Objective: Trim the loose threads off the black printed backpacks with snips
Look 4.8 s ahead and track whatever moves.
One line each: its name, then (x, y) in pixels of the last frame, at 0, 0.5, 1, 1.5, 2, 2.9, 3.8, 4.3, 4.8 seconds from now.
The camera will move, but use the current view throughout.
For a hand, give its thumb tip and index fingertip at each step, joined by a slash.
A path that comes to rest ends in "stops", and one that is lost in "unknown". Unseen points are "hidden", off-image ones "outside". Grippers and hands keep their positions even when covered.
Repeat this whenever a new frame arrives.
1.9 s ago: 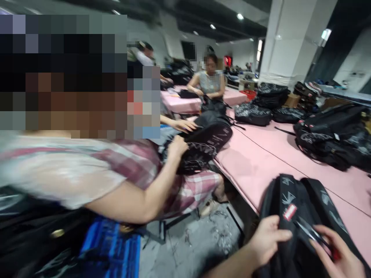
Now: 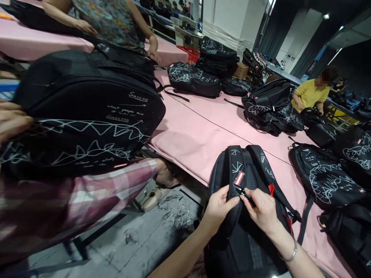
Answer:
black printed backpack: (248, 216) (247, 215) (249, 212) (249, 212) (247, 214) (243, 214) (242, 211) stops
thread snips: (243, 193) (249, 187) (250, 187) (249, 187) (248, 183) (239, 171) (235, 169) (230, 173) (230, 169)
left hand: (241, 199)/(242, 188) (235, 184)/(237, 179) (237, 187)/(237, 178) (237, 188)/(236, 179) (233, 191)/(236, 183) (220, 195)/(221, 183) (220, 195)/(221, 185) (223, 195)/(223, 186) (215, 191)/(216, 184)
right hand: (244, 199)/(242, 195) (250, 187)/(251, 192) (248, 187)/(248, 189) (246, 187)/(246, 188) (246, 186)/(248, 186) (236, 177)/(237, 174) (233, 176)/(233, 172) (227, 184)/(226, 179) (232, 171)/(231, 166)

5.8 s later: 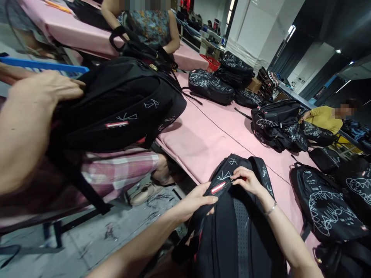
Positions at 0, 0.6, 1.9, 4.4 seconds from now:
black printed backpack: (239, 222) (241, 224) (240, 228) (257, 224)
thread snips: (233, 179) (235, 180) (228, 185) outside
left hand: (218, 199)/(220, 192) (221, 197)/(222, 189) (224, 200)/(221, 193) (214, 240)/(224, 227)
right hand: (232, 184)/(231, 180) (237, 183)/(236, 178) (229, 189)/(227, 184) (272, 275)/(269, 262)

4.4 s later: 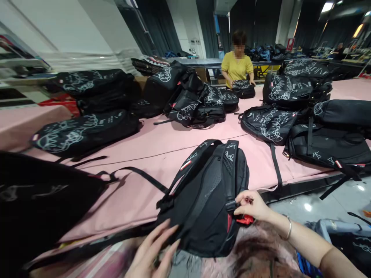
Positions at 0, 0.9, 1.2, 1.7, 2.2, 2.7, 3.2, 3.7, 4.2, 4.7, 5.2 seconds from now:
black printed backpack: (208, 197) (205, 191) (205, 192) (205, 193) (205, 191) (205, 192) (205, 191) stops
thread snips: (248, 201) (248, 202) (238, 203) (234, 203) (231, 204) (235, 194) (231, 182) (227, 199) (226, 201) (224, 201) (237, 195)
left hand: (181, 245)/(183, 228) (215, 209)/(218, 213) (218, 210)/(220, 214) (216, 209)/(217, 215) (217, 209)/(218, 214) (229, 212)/(219, 202) (215, 208)/(215, 204) (218, 211)/(221, 205) (218, 209)/(219, 206) (220, 210)/(216, 203) (219, 208)/(215, 201)
right hand: (233, 211)/(235, 203) (243, 209)/(239, 200) (242, 205)/(240, 200) (238, 203)/(238, 201) (234, 204)/(233, 202) (226, 196)/(230, 195) (227, 187)/(227, 182) (231, 201)/(229, 196) (229, 202)/(227, 199) (221, 199)/(219, 201) (235, 199)/(236, 192)

